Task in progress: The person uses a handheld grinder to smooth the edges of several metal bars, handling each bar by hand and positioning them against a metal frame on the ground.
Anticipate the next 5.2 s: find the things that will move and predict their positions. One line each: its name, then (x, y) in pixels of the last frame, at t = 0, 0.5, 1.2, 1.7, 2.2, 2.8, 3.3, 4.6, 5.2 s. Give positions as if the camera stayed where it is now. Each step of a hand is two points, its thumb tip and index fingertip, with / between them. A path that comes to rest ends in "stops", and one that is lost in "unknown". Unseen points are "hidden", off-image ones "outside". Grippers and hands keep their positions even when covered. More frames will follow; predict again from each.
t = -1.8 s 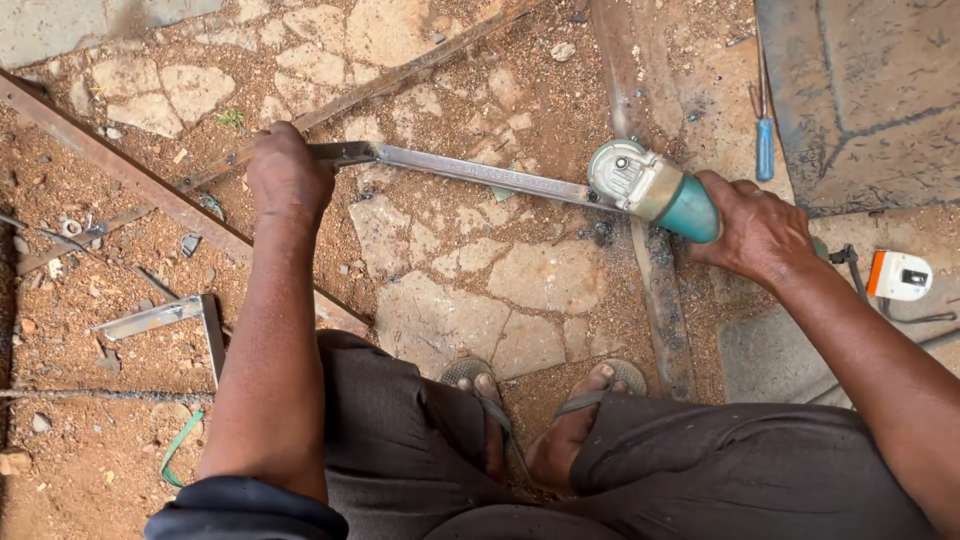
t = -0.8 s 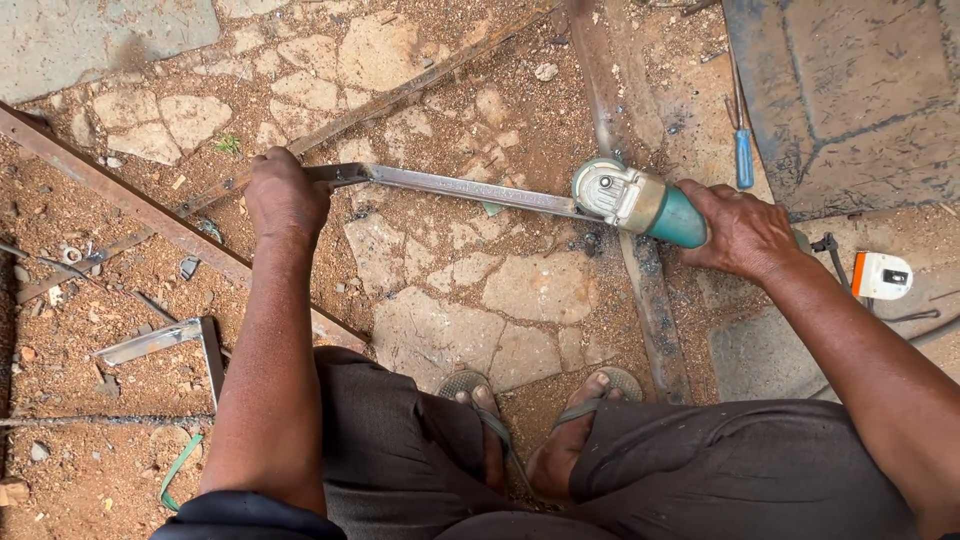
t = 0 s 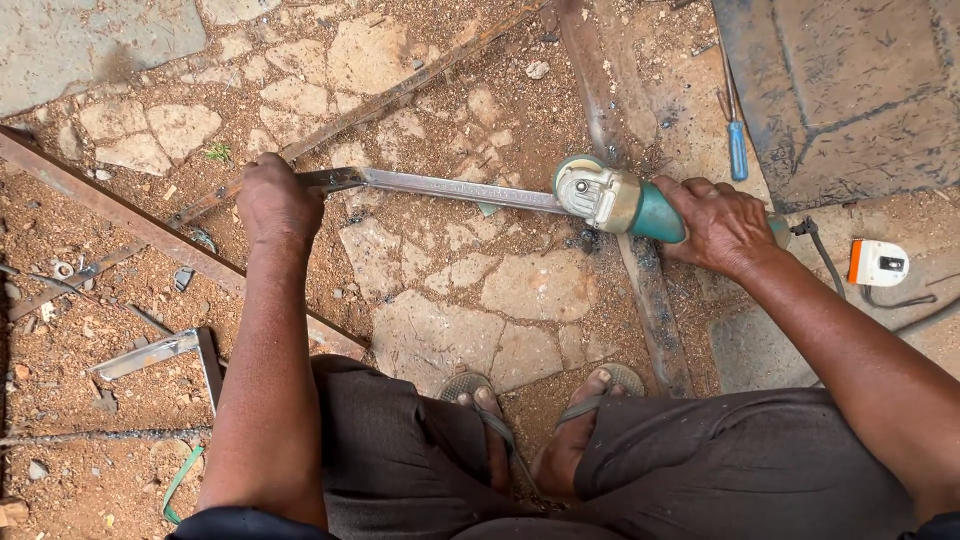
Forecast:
teal angle grinder: (641, 207) (645, 208) (648, 210) (656, 215) (660, 217) (662, 219) (674, 212) (777, 265) (762, 273)
L-shaped steel bar: (468, 192) (468, 193) (467, 195) (463, 194) (464, 195) (465, 194) (472, 190) (515, 234) (510, 241)
left hand: (318, 193)/(270, 179) (319, 194)/(279, 178) (313, 187)/(279, 174) (309, 183)/(274, 174) (314, 181)/(277, 171) (310, 176)/(274, 167) (320, 166)/(276, 158) (330, 176)/(297, 164) (346, 177)/(311, 153)
right hand: (669, 259)/(656, 178) (666, 262)/(663, 177) (667, 267)/(667, 183) (674, 274)/(675, 191) (679, 276)/(677, 195) (680, 277)/(682, 196) (693, 274)/(694, 187) (757, 307)/(800, 245) (741, 316)/(783, 249)

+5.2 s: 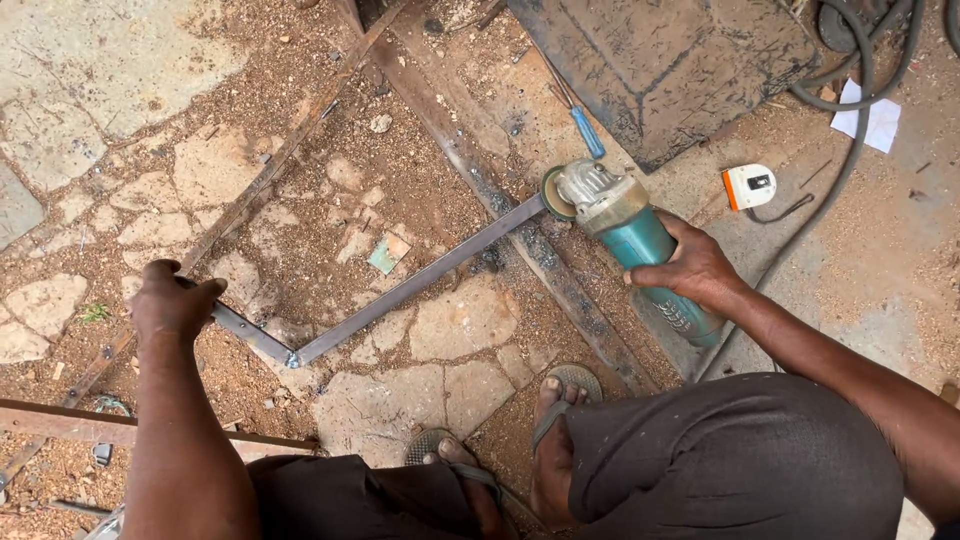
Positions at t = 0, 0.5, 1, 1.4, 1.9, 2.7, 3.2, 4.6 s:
teal angle grinder: (633, 237) (647, 240) (627, 224) (645, 244) (639, 241) (638, 257) (622, 267) (633, 255)
L-shaped steel bar: (415, 282) (423, 279) (417, 274) (422, 276) (423, 280) (395, 227) (392, 227) (394, 244)
left hand: (222, 285)/(177, 274) (227, 281)/(182, 266) (225, 281)/(184, 271) (229, 280)/(185, 270) (232, 278)/(186, 270) (176, 301)/(179, 317) (161, 307)/(165, 331) (138, 295)/(142, 317)
right hand: (629, 282)/(644, 209) (642, 286)/(665, 222) (624, 273)/(637, 196) (642, 289)/(659, 225) (636, 287)/(651, 234) (639, 297)/(646, 252) (631, 305)/(629, 262) (632, 300)/(644, 239)

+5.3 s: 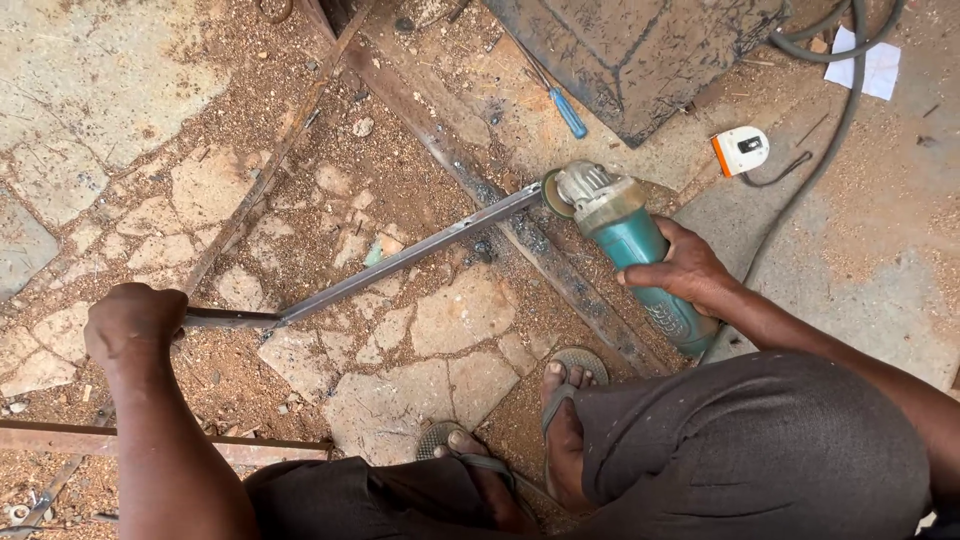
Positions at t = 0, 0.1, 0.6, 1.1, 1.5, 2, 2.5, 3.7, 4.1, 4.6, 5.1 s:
teal angle grinder: (626, 237) (630, 237) (632, 238) (633, 243) (634, 242) (635, 239) (691, 213) (687, 200) (667, 206) (670, 192) (641, 192)
L-shaped steel bar: (405, 256) (407, 256) (406, 257) (404, 266) (404, 264) (402, 259) (420, 241) (299, 312) (323, 329) (353, 319) (394, 320)
left hand: (161, 307)/(166, 335) (153, 296)/(155, 324) (143, 276)/(139, 314) (138, 273)/(138, 294) (173, 257)/(146, 267) (178, 264)/(149, 269) (243, 266)/(218, 261) (294, 250)/(297, 191) (298, 390)/(276, 400) (319, 395)/(306, 400) (317, 331)/(300, 340)
right hand: (624, 281)/(641, 218) (625, 281)/(640, 221) (628, 282)/(645, 230) (628, 287)/(645, 216) (629, 287)/(644, 215) (634, 281)/(648, 210) (671, 254)/(700, 212) (667, 247)/(694, 187) (656, 253)/(673, 192) (653, 240)/(675, 171) (662, 250)/(656, 160)

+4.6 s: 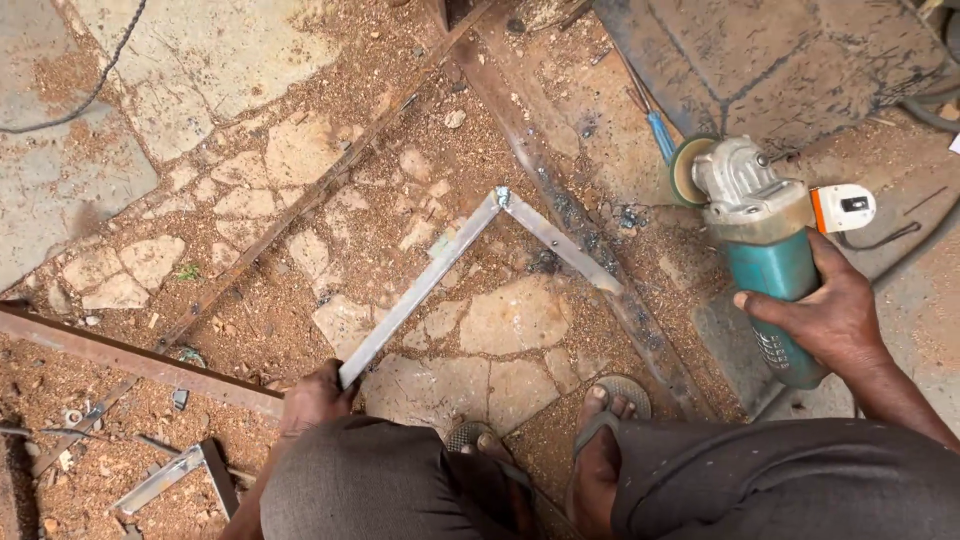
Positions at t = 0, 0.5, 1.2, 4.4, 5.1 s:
teal angle grinder: (768, 255) (734, 248) (666, 254) hidden (691, 215)
L-shaped steel bar: (402, 312) (447, 323) (474, 336) (542, 303) (488, 309)
left hand: (355, 380)/(342, 382) (372, 321)/(352, 325) (686, 279)/(681, 278) (566, 229)/(528, 220) (721, 242)/(687, 215)
right hand: (739, 300)/(777, 233) (746, 313)/(757, 217) (683, 298)/(686, 235) unknown

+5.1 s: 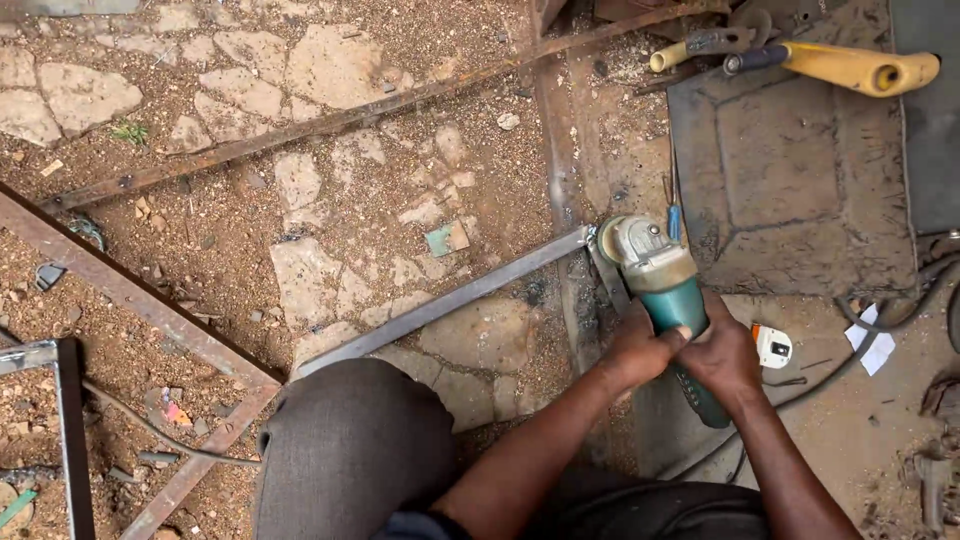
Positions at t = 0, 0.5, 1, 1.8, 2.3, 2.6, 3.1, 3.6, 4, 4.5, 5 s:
teal angle grinder: (669, 297) (661, 282) (656, 282) (634, 281) (644, 289) (650, 293) (656, 290) (654, 289) (656, 286) (652, 286) (647, 287)
L-shaped steel bar: (438, 307) (439, 307) (441, 304) (432, 297) (486, 326) (446, 305) (443, 305) (443, 304) (449, 305) (448, 301) (441, 300)
left hand: (685, 330)/(659, 294) (684, 321)/(647, 284) (682, 323)/(643, 280) (661, 328)/(625, 280) (645, 316)/(617, 276) (682, 349)/(653, 290) (689, 341)/(654, 288) (686, 342)/(644, 290) (686, 333)/(652, 287) (689, 337)/(646, 283) (686, 329)/(632, 294)
right hand: (668, 335)/(693, 282) (661, 322)/(691, 262) (665, 316)/(685, 259) (632, 321)/(654, 264) unknown

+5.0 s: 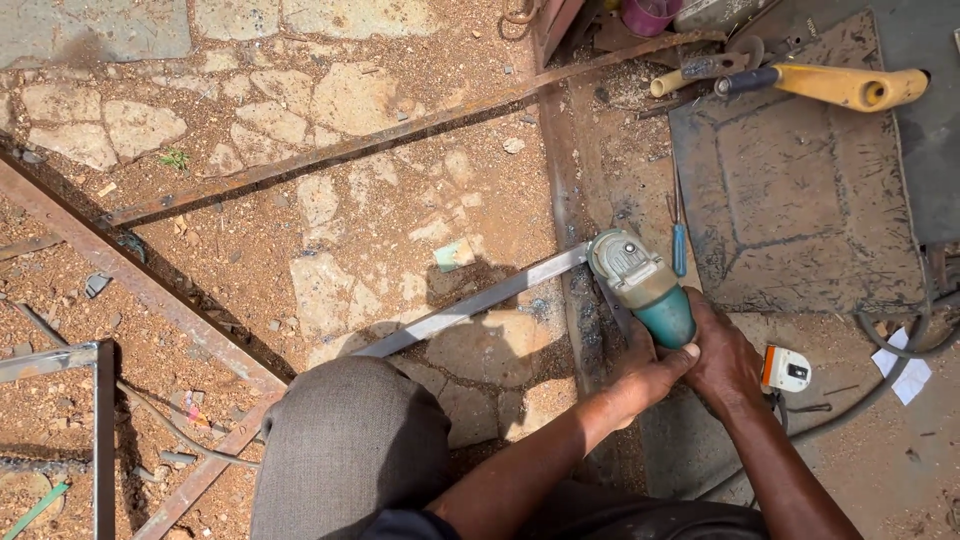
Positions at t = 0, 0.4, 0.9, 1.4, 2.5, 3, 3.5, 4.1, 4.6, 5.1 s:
teal angle grinder: (658, 305) (663, 301) (667, 301) (668, 296) hidden hidden (664, 320) stops
L-shaped steel bar: (453, 314) (460, 314) (459, 315) (460, 308) hidden hidden (463, 331) stops
left hand: (697, 347)/(643, 312) (698, 344)/(658, 305) (698, 342)/(658, 308) (704, 345)/(656, 295) unknown
right hand: (659, 345)/(684, 286) (666, 337)/(695, 286) (666, 337)/(698, 282) (672, 333)/(703, 273) unknown

